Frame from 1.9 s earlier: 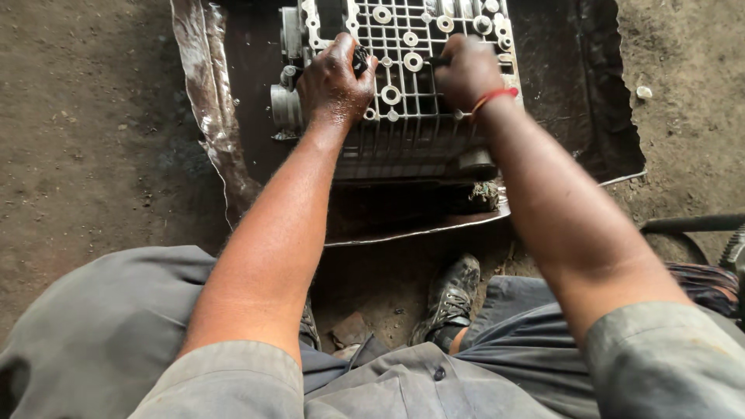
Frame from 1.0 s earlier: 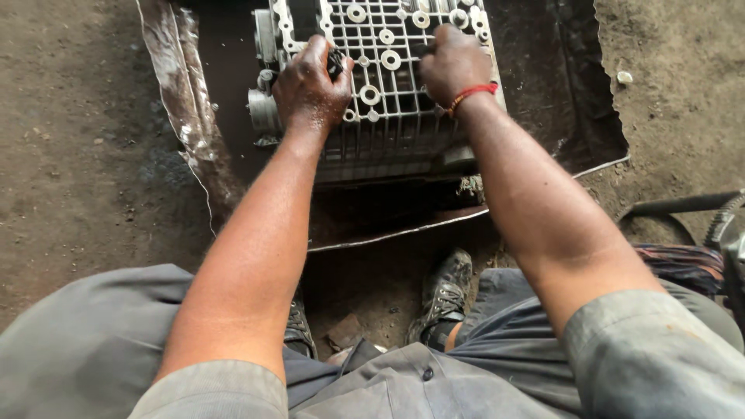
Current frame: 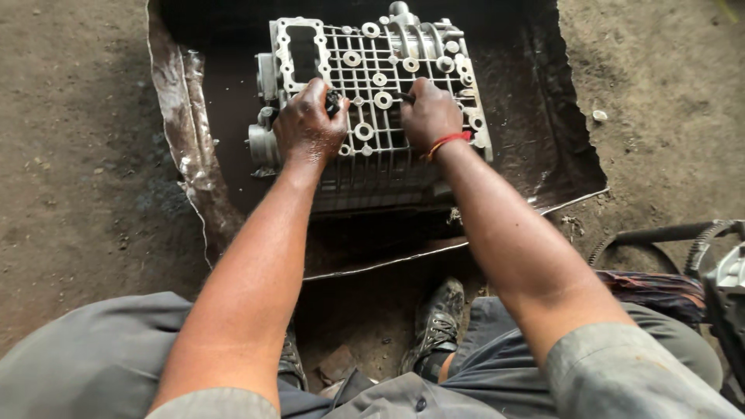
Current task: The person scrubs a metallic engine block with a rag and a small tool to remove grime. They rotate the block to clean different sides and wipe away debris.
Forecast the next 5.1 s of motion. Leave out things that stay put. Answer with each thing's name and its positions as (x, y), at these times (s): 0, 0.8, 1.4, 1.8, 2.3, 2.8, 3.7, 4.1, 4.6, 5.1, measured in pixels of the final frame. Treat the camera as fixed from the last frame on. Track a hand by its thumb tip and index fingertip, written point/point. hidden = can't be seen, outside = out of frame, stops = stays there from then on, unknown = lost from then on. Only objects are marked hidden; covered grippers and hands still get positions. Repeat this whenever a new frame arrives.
small black crumpled rag: (333, 102) (333, 99) (334, 100) (332, 102) (328, 103) (328, 103) (327, 93) (311, 98) (385, 44) (341, 98)
dark folded scrubbing piece: (405, 98) (479, 72) (441, 99) (451, 96) (448, 96) (448, 96) (447, 96) (523, 71) hidden hidden
left hand: (344, 100)/(327, 97) (344, 100)/(327, 97) (344, 99)/(327, 98) (344, 99)/(326, 99) (343, 102)/(324, 101) (342, 101)/(324, 99) (337, 96)/(320, 98) (337, 97)/(323, 96) (416, 88)/(372, 39) (351, 113)/(336, 89)
right hand: (415, 99)/(420, 95) (471, 82)/(474, 79) (445, 104)/(448, 95) (453, 103)/(457, 97) (452, 102)/(459, 92) (454, 103)/(457, 97) (444, 106)/(452, 97) (526, 83)/(532, 64) (458, 112)/(436, 96) (457, 133)/(446, 136)

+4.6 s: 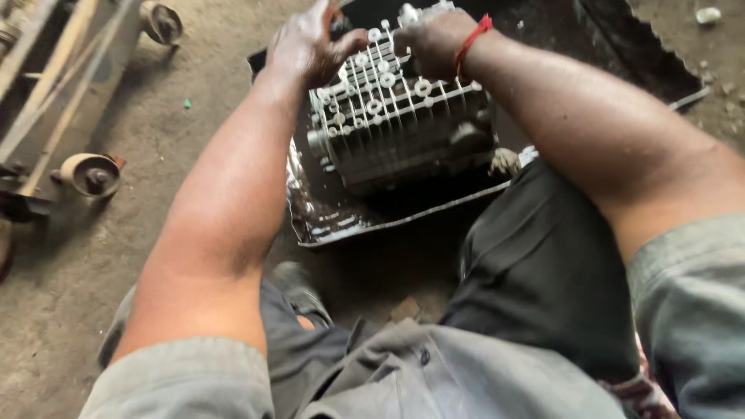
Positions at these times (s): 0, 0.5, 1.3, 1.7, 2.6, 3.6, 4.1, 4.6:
small black crumpled rag: (339, 26) (342, 83) (289, 84) (258, 84) (316, 116) (307, 89) hidden hidden
dark folded scrubbing piece: hidden hidden (401, 109) (407, 98) (387, 93) (321, 100) (329, 105) hidden
left hand: (367, 46)/(336, 28) (350, 91)/(339, 79) (360, 106)/(343, 96) (251, 93)/(250, 73) (298, 112)/(306, 95) (323, 105)/(326, 104) (296, 118)/(301, 116) (294, 121)/(299, 117)
right hand: (423, 58)/(404, 53) (435, 78)/(429, 85) (410, 101)/(404, 102) (410, 97)/(407, 93) (390, 94)/(392, 83) (323, 117)/(315, 99) (326, 115)/(321, 111) (331, 119)/(335, 120)

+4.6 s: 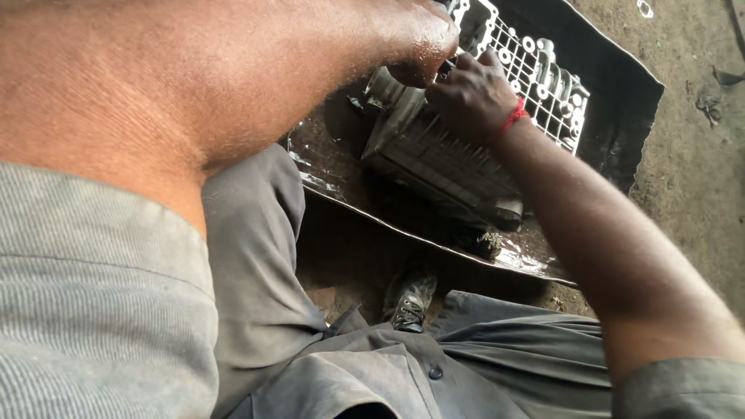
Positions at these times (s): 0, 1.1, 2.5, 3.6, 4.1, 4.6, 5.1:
small black crumpled rag: hidden hidden (433, 58) (428, 78) (430, 72) (425, 70) (436, 92)
dark folded scrubbing piece: hidden hidden (474, 100) hidden hidden hidden (575, 214)
left hand: (425, 64)/(428, 64) (417, 62)/(425, 61) (402, 62)/(421, 55) (399, 80)/(427, 68) (402, 82)/(427, 62) (403, 77)/(429, 56) (434, 108)/(437, 83)
right hand: (438, 93)/(436, 96) (441, 82)/(442, 93) (478, 105)/(482, 91) (442, 95)/(440, 91) (443, 103)/(444, 110) (493, 125)/(499, 116) (578, 205)/(581, 203)

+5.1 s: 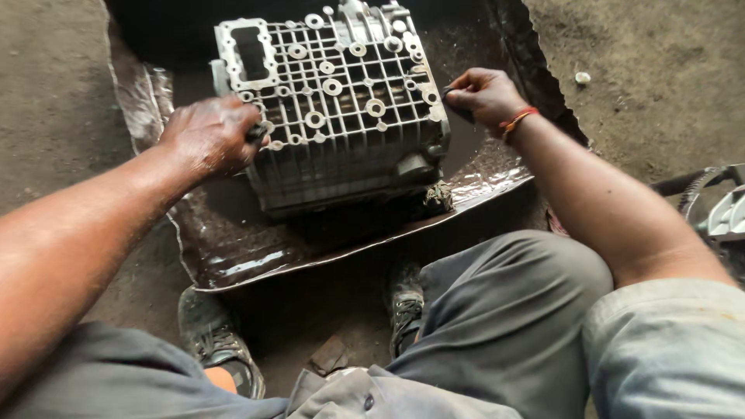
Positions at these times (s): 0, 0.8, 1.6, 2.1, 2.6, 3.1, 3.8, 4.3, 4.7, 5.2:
small black crumpled rag: (257, 133) (286, 120) stops
dark folded scrubbing piece: (455, 102) (429, 116) (416, 117) (424, 113) (418, 117) (413, 105) (410, 115) (444, 97) (413, 96) (429, 52)
left hand: (265, 144)/(253, 126) (292, 123)/(279, 119) (295, 118)/(282, 109) stops
right hand: (450, 95)/(452, 90) (418, 96)/(438, 100) (416, 115)/(427, 107) (414, 100)/(431, 87) (413, 95)/(434, 79) (405, 84)/(422, 70) (407, 93)/(410, 94) (445, 84)/(445, 92) (415, 82)/(425, 90) (429, 54)/(440, 56)

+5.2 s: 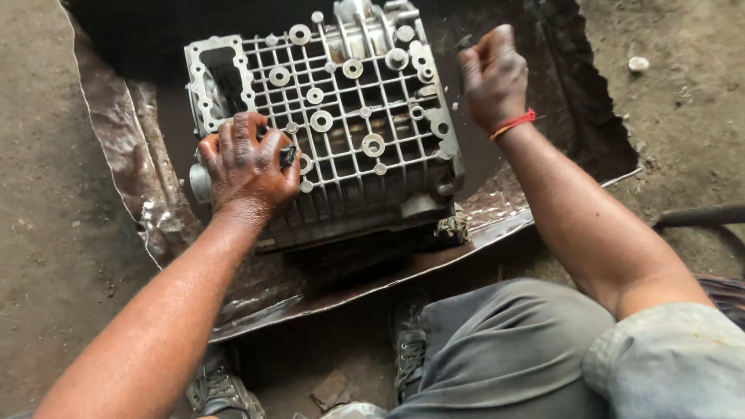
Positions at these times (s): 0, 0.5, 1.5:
dark folded scrubbing piece: (464, 52) (426, 105) (438, 103)
right hand: (464, 56)/(479, 58) (430, 99)/(423, 96) (440, 100)/(427, 92)

